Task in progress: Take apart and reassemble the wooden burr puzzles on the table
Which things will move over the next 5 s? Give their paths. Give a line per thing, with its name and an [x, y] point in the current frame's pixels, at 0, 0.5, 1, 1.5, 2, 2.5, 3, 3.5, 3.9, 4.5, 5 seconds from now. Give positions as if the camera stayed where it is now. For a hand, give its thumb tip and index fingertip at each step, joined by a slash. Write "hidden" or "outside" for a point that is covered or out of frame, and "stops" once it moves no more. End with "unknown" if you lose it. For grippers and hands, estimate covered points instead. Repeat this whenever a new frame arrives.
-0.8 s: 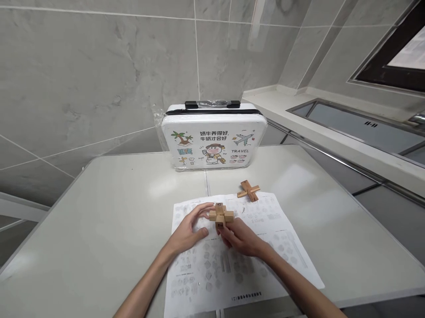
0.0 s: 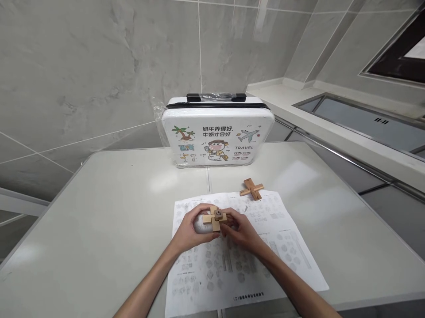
light notched wooden puzzle piece: [215, 222] [214, 220] [215, 221] [202, 204] [200, 204] [198, 206] [188, 205] [194, 211] [194, 212] [183, 214] [184, 213]
light notched wooden puzzle piece: [214, 218] [212, 217] [213, 215] [213, 214] [212, 214] [210, 212] [201, 210] [201, 209] [199, 210] [188, 212] [189, 211]
wooden puzzle piece with dark marking: [218, 216] [217, 216] [217, 213] [218, 212] [216, 211] [215, 213] [210, 208] [207, 206] [205, 209] [193, 210] [195, 209]
left hand: [217, 234]/[216, 211] [215, 230]/[214, 210] [216, 230]/[215, 210] [206, 218]/[204, 202] [208, 222]/[204, 201] [206, 216]/[205, 216] [186, 213]/[183, 216] [196, 221]/[190, 227] [208, 222]/[200, 200] [198, 219]/[191, 201] [200, 219]/[193, 200]
right hand: [218, 225]/[216, 219] [221, 221]/[217, 219] [220, 220]/[220, 219] [221, 218]/[220, 216] [221, 218]/[220, 215] [218, 222]/[217, 220] [216, 218]/[217, 217] [211, 212]/[213, 212] [212, 212]/[212, 212] [222, 209]/[222, 214] [225, 207]/[224, 212]

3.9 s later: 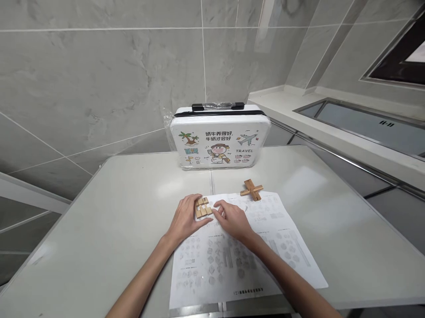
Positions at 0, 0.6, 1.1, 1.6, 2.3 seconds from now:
light notched wooden puzzle piece: [198, 208] [188, 210] stops
light notched wooden puzzle piece: [203, 208] [192, 209] stops
wooden puzzle piece with dark marking: [208, 207] [197, 207] [199, 207] stops
brown wooden cross puzzle: [252, 190] [252, 190] [252, 190] [254, 189] [230, 209]
left hand: [211, 219]/[203, 198] [201, 216]/[195, 199] [203, 216]/[197, 198] [201, 213]/[194, 195] [225, 218]/[224, 216]
right hand: [214, 210]/[214, 210] [224, 207]/[223, 212] [226, 205]/[226, 210] [258, 183]/[247, 192] [230, 219]/[243, 233]

